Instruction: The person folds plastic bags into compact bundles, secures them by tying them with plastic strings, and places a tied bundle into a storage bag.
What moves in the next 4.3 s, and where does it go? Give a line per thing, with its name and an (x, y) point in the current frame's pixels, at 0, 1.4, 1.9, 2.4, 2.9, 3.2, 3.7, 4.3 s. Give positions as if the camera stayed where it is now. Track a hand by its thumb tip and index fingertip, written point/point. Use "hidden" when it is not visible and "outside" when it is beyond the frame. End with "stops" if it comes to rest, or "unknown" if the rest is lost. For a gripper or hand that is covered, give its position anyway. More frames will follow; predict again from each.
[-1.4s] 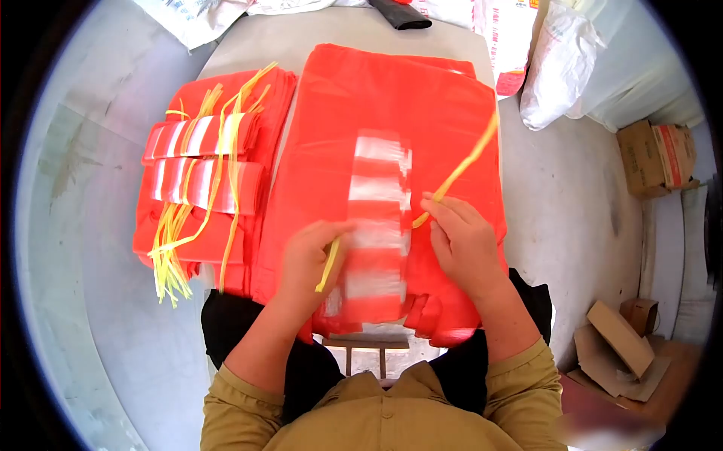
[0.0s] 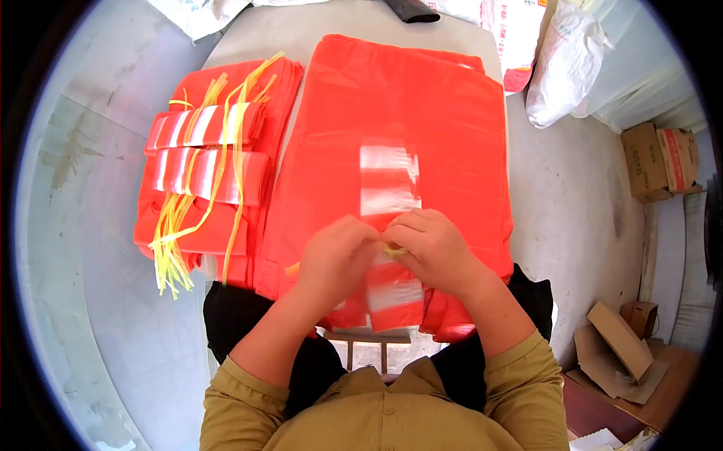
yellow plastic string: (392, 247) (394, 238) (400, 244) (392, 247) (407, 257) (399, 253) (393, 243) (392, 246)
left hand: (377, 247)/(375, 239) (367, 250)/(379, 236) (367, 262)/(389, 244) (371, 261)/(380, 249) (389, 275)/(405, 255) (383, 257)/(388, 237) (384, 252)/(380, 246) (390, 256)/(383, 251)
right hand: (392, 250)/(394, 244) (417, 241)/(421, 233) (414, 237)/(428, 238) (396, 240)/(405, 241) (397, 254)/(391, 248) (394, 256)/(387, 250) (400, 250)/(390, 237) (399, 247)/(391, 232)

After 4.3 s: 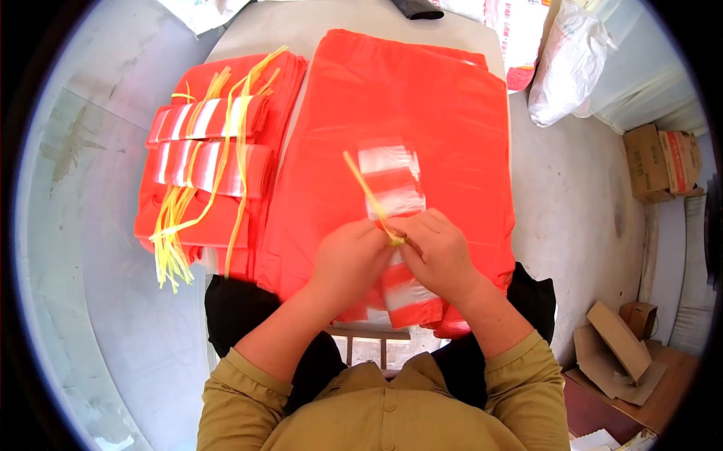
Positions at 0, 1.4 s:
right hand: (402, 241)/(393, 225) (426, 242)/(431, 203)

